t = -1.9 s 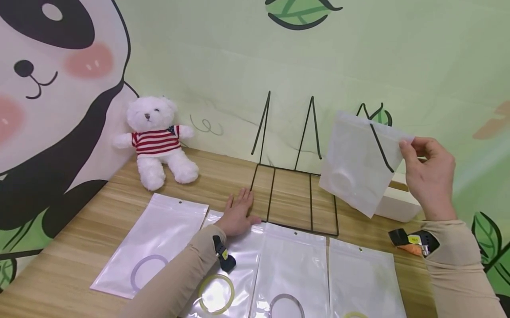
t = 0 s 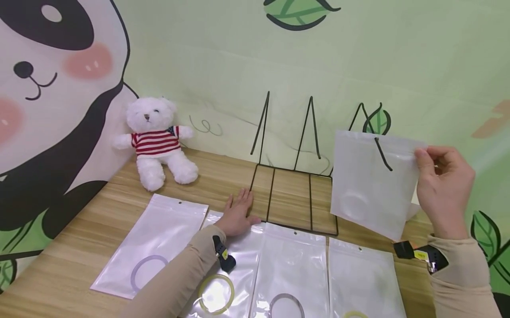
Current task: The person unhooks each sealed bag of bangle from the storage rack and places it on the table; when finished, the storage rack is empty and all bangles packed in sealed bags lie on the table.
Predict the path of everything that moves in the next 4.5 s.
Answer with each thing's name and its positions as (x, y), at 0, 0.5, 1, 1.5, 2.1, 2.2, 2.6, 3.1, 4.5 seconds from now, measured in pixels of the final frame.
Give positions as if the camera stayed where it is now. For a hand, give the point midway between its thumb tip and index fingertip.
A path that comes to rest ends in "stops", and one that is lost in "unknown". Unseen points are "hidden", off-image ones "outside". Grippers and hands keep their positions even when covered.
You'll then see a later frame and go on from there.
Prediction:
translucent sealed bag with white bangle: (375, 183) (378, 189) (384, 194) (387, 199) (389, 204) (389, 204) (392, 209) (397, 213) hidden
right hand: (401, 151) (408, 156) (413, 158) (418, 163) (421, 167) (421, 168) (424, 171) (432, 174) unknown

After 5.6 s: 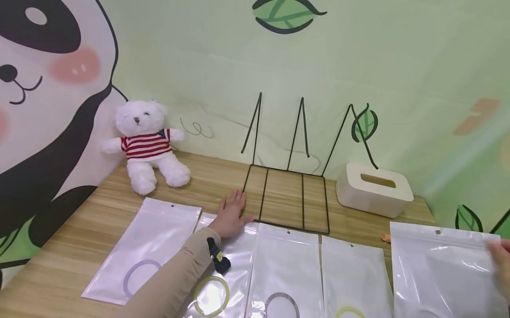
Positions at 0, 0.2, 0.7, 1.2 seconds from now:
translucent sealed bag with white bangle: (445, 283) (442, 286) (431, 290) hidden
right hand: (467, 231) (466, 237) (449, 242) unknown

